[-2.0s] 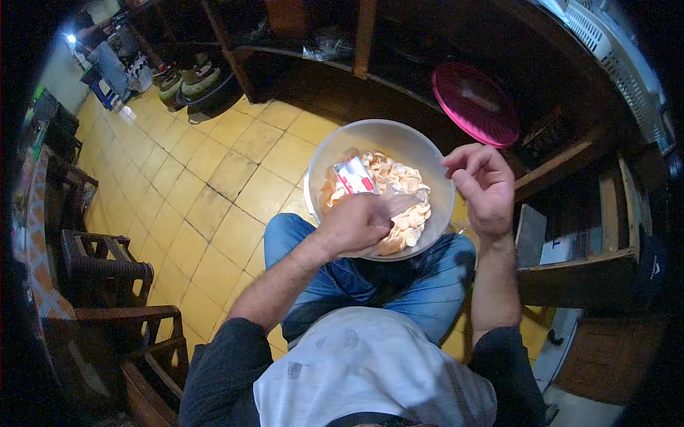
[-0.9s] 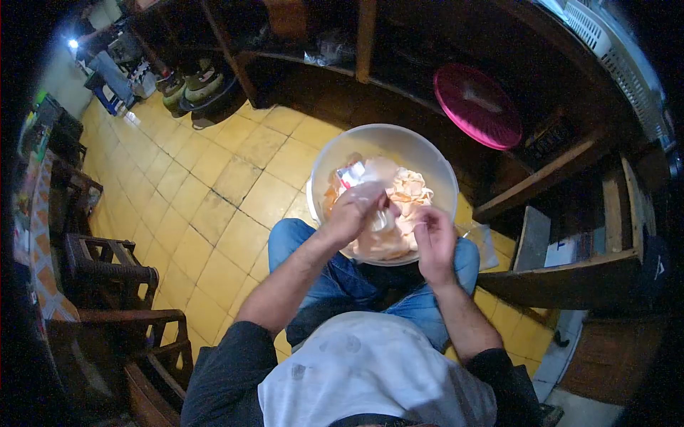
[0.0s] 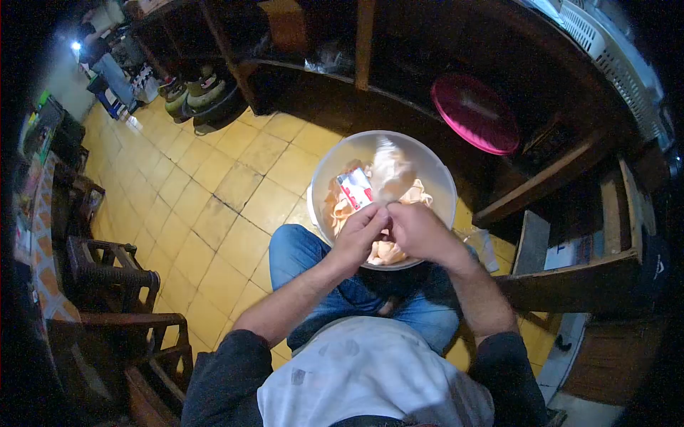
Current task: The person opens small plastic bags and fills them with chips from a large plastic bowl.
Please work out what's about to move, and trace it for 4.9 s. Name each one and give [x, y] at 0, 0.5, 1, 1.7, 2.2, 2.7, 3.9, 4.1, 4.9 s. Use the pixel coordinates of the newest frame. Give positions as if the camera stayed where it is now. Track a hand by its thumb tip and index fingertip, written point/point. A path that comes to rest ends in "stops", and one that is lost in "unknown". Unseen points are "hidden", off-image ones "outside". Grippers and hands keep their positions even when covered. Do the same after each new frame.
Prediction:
small clear plastic bag of chips: [390, 174] [374, 191] [403, 199] [400, 191] [392, 238] [379, 236] [386, 243] [384, 245] [376, 238]
left hand: [382, 208]/[397, 212] [388, 216]/[401, 222] [376, 228]/[372, 219] [367, 229]/[361, 223] [383, 228]/[384, 219] [383, 222]/[377, 214] [385, 226]/[384, 221] [381, 226]/[378, 223] [371, 208]/[367, 204]
right hand: [390, 217]/[389, 222] [400, 221]/[396, 222] [393, 231]/[392, 227] [387, 229]/[386, 222] [393, 213]/[395, 211] [388, 220]/[392, 214] [392, 224]/[393, 222] [390, 225]/[390, 222] [380, 220]/[380, 220]

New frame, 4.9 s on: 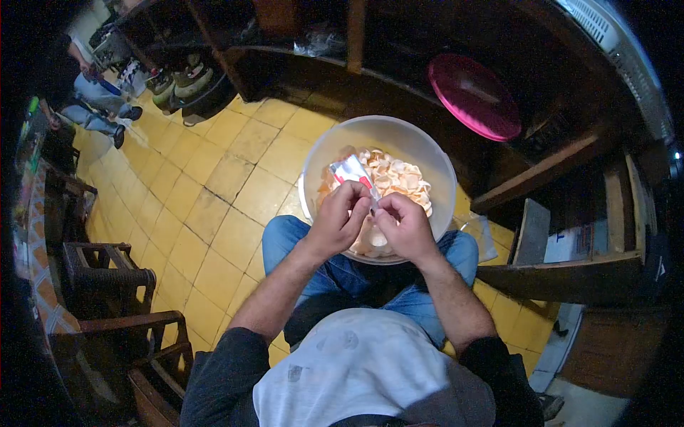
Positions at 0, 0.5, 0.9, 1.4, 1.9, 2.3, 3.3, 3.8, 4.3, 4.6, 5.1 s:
small clear plastic bag of chips: [373, 235] [362, 230] [412, 127] [403, 62] stops
small clear plastic bag: hidden hidden hidden hidden [367, 194] [410, 184] [391, 205] [371, 210] [382, 204] [380, 205] [372, 202]
left hand: [367, 202]/[363, 197] [348, 194]/[345, 190] [343, 200]/[340, 196] [341, 202]/[340, 200] [355, 205]/[349, 183] [359, 198]/[359, 187] [385, 222]/[366, 223] [387, 227]/[358, 223] [370, 204]/[371, 201] [376, 209]/[373, 204] [363, 189]/[366, 192]
right hand: [377, 214]/[377, 213] [359, 204]/[360, 208] [433, 111]/[428, 114] [385, 205]/[370, 190] [375, 187]/[368, 183] [447, 168]/[434, 162] [392, 235]/[405, 218] [377, 232]/[383, 226] [395, 201]/[390, 199] [408, 189]/[398, 193] [389, 201]/[377, 199]

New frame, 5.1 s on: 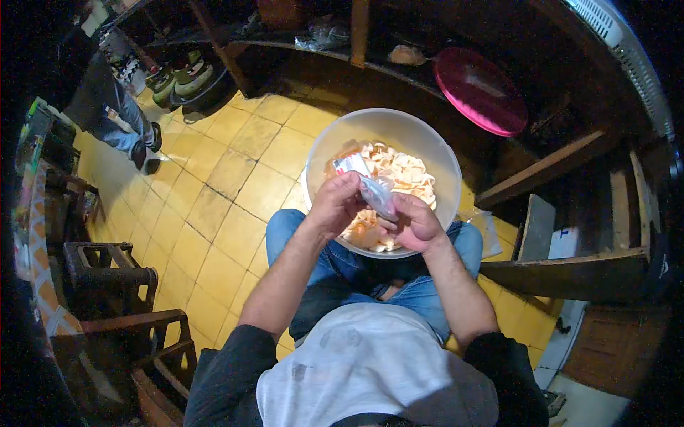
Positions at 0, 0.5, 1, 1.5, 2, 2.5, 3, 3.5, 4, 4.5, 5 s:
small clear plastic bag: [377, 196] [366, 190] [362, 186] [360, 186] [365, 190] [369, 185] [372, 189] [365, 185] [366, 185] [363, 181] [367, 187]
left hand: [368, 183]/[371, 185] [358, 181]/[360, 177] [350, 168]/[348, 162] [351, 165]/[353, 163] [363, 172]/[370, 179] [368, 182]/[373, 172] [372, 186]/[375, 180] [364, 180]/[365, 172] [372, 189]/[371, 171] [361, 180]/[363, 164] [365, 175]/[374, 172]
right hand: [395, 195]/[382, 193] [387, 202]/[387, 192] [391, 249]/[386, 218] [383, 222]/[382, 212] [377, 199]/[375, 182] [388, 201]/[377, 182] [374, 199]/[385, 173] [375, 195]/[380, 183] [375, 189]/[376, 183] [396, 238]/[390, 224] [380, 192]/[379, 172]

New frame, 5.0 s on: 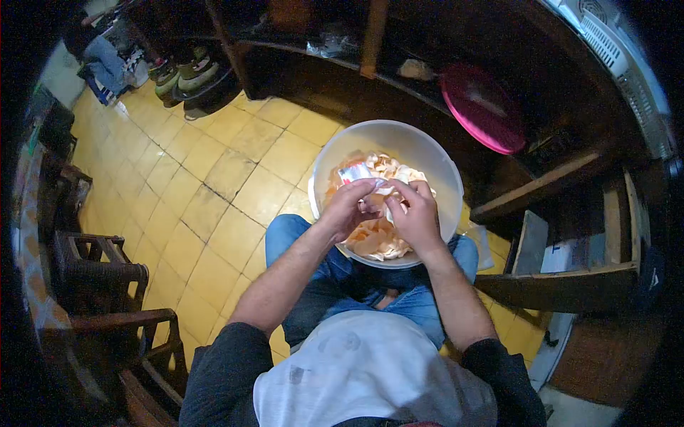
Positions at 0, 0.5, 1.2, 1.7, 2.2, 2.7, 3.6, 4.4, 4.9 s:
small clear plastic bag: [375, 197] [378, 196] [374, 198] [378, 198] [361, 189] [370, 187] [380, 201] [381, 203] [366, 190]
left hand: [375, 186]/[382, 183] [377, 191]/[382, 182] [378, 189]/[381, 185] [378, 191]/[381, 186] [336, 172]/[345, 168] [361, 178]/[371, 170] [381, 194]/[389, 189] [382, 194]/[389, 189] [343, 169]/[357, 172]
right hand: [388, 203]/[389, 184] [386, 208]/[391, 189] [381, 206]/[382, 198] [383, 205]/[383, 195] [385, 229]/[386, 218] [398, 223]/[401, 220] [384, 201]/[389, 191] [389, 194]/[396, 182] [401, 241]/[405, 233]

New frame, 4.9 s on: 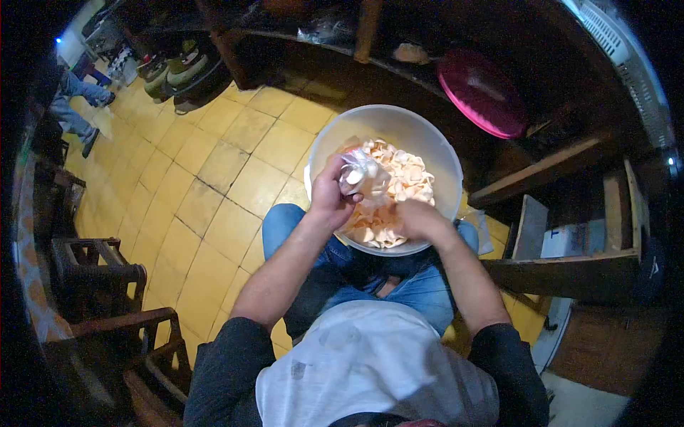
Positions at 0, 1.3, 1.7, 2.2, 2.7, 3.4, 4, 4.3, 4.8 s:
small clear plastic bag: [363, 177] [378, 177] [391, 197] [387, 187] [382, 206] [398, 197] [403, 204] [402, 190] [392, 195]
left hand: [339, 156]/[354, 158] [390, 195]/[389, 188] [399, 204]/[399, 171] [400, 182]/[397, 182] [394, 175]/[399, 180] [405, 207]/[403, 162] [388, 209]/[395, 143] [381, 207]/[386, 142] [383, 203]/[380, 137]
right hand: [401, 227]/[404, 220] [395, 191]/[401, 189] [411, 181]/[416, 174] [420, 173]/[428, 157] [395, 215]/[396, 182] [440, 154]/[446, 151] [419, 194]/[415, 186] [437, 146]/[440, 138] [411, 200]/[399, 171]

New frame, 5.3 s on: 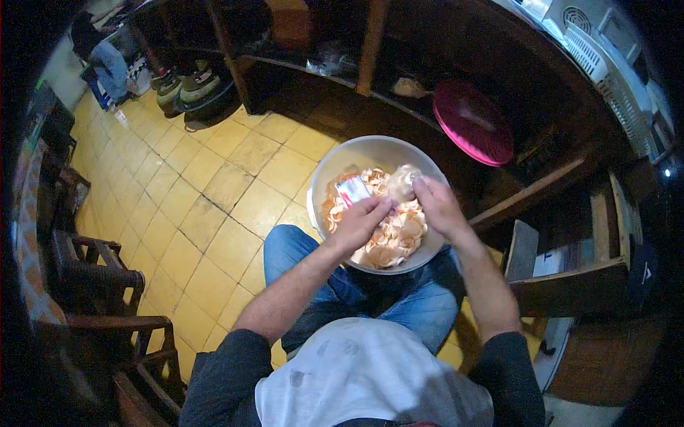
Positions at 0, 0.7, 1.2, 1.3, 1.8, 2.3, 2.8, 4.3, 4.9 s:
small clear plastic bag: [403, 184] [355, 190] [358, 191] [366, 192] [397, 240] [385, 178] [379, 186] [385, 235] [377, 236]
left hand: [389, 203]/[394, 205] [383, 199]/[399, 201] [378, 208]/[399, 213] [380, 212]/[393, 209] [393, 249]/[387, 258] [373, 201]/[378, 212] [379, 204]/[389, 206] [383, 222]/[377, 222] [374, 218]/[374, 211]
right hand: [410, 185]/[409, 197] [385, 224]/[391, 208] [387, 223]/[382, 236] [388, 225]/[387, 231] [409, 245]/[402, 226] [432, 188]/[426, 186] [393, 212]/[386, 212] [390, 227]/[391, 220] [385, 218]/[384, 209]

